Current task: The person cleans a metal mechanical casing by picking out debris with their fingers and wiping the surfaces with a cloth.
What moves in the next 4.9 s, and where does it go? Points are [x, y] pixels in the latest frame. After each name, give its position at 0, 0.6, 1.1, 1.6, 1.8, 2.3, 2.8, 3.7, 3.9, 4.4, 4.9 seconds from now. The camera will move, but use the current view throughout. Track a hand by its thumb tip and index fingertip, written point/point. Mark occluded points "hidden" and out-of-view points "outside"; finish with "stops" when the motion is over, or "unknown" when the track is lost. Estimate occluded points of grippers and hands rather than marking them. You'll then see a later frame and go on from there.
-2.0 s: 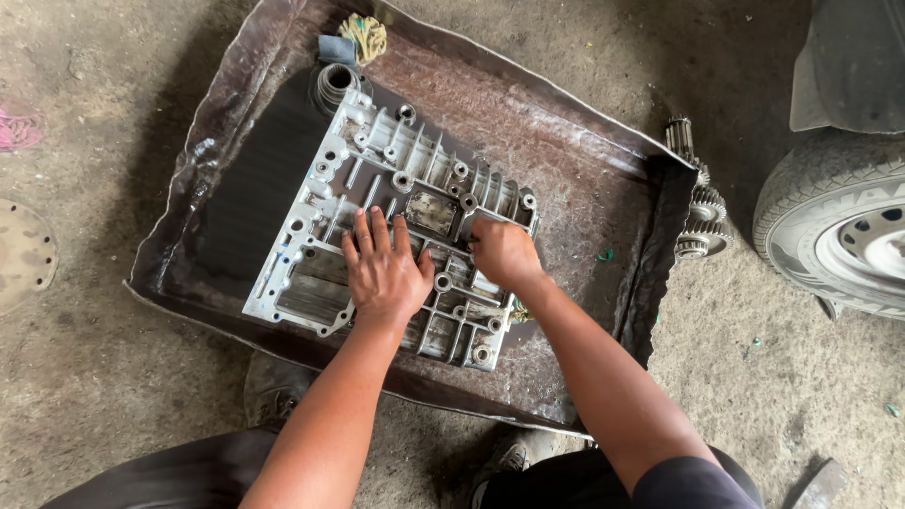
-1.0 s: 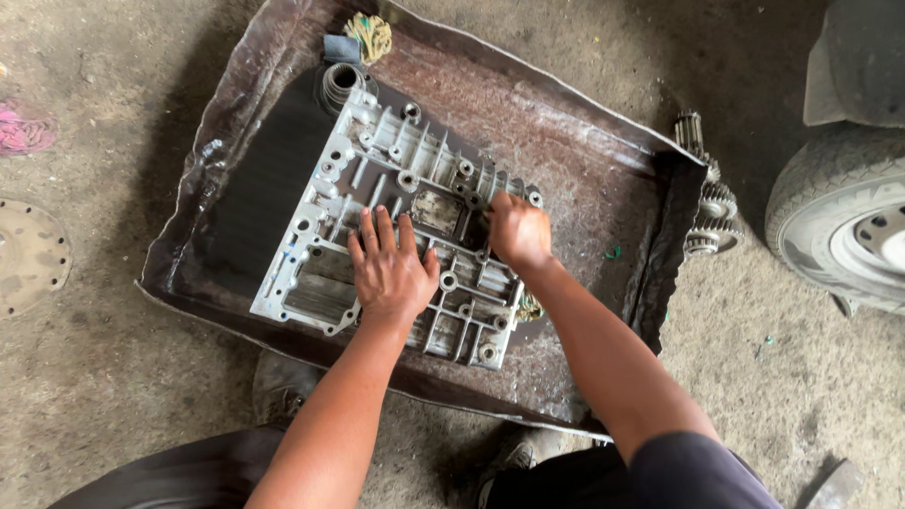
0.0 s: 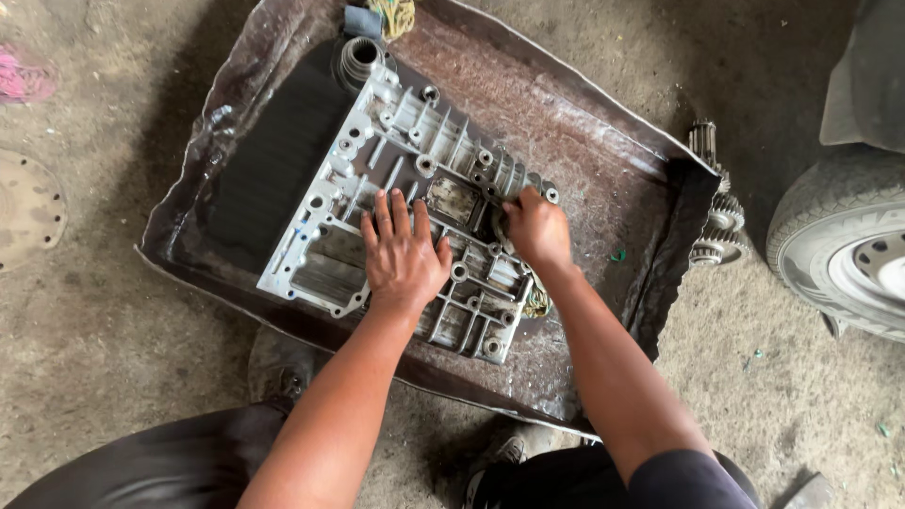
dirty yellowish stringy rag: [503, 226] [484, 224] [491, 221] [497, 217] [485, 223] [492, 212] [498, 213] [484, 224] [496, 211] [495, 218] [483, 214]
right hand: [508, 208]/[522, 213] [493, 212]/[497, 213] [501, 216]/[498, 214] [511, 207]/[510, 208] [499, 219]/[497, 218] [506, 210]/[503, 208] [511, 216]/[511, 215] [503, 232]/[500, 231] [511, 213]/[510, 213] [504, 217]/[508, 219] [495, 206]/[496, 206]

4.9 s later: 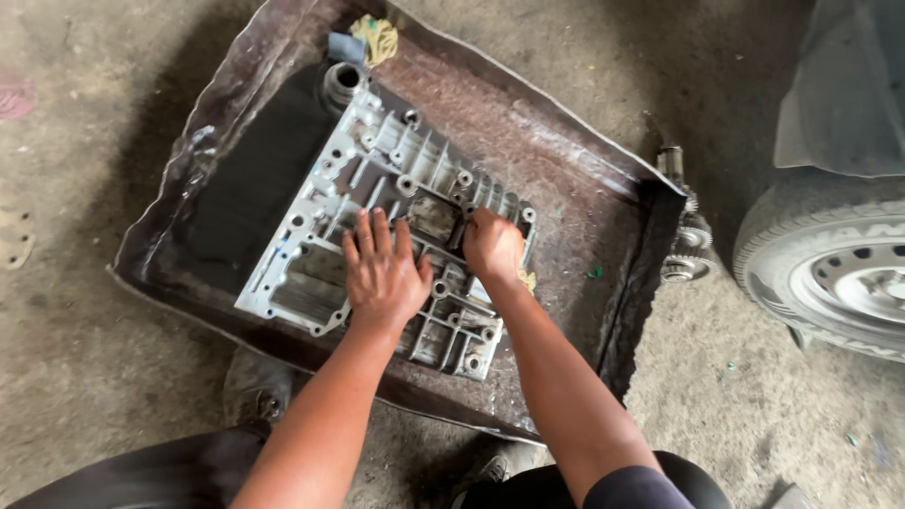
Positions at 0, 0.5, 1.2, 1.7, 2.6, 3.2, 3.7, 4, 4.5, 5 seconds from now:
dirty yellowish stringy rag: [465, 232] [467, 230] [471, 227] [475, 230] [470, 220] [459, 238] [468, 232] [459, 235] [460, 239] [518, 247]
right hand: [476, 224]/[478, 224] [479, 229]/[481, 227] [487, 239]/[482, 234] [486, 236]/[482, 232] [481, 235]/[477, 231] [475, 244]/[473, 245] [481, 232]/[477, 233] [478, 244]/[473, 242] [478, 238]/[477, 239] [528, 244]/[525, 243]

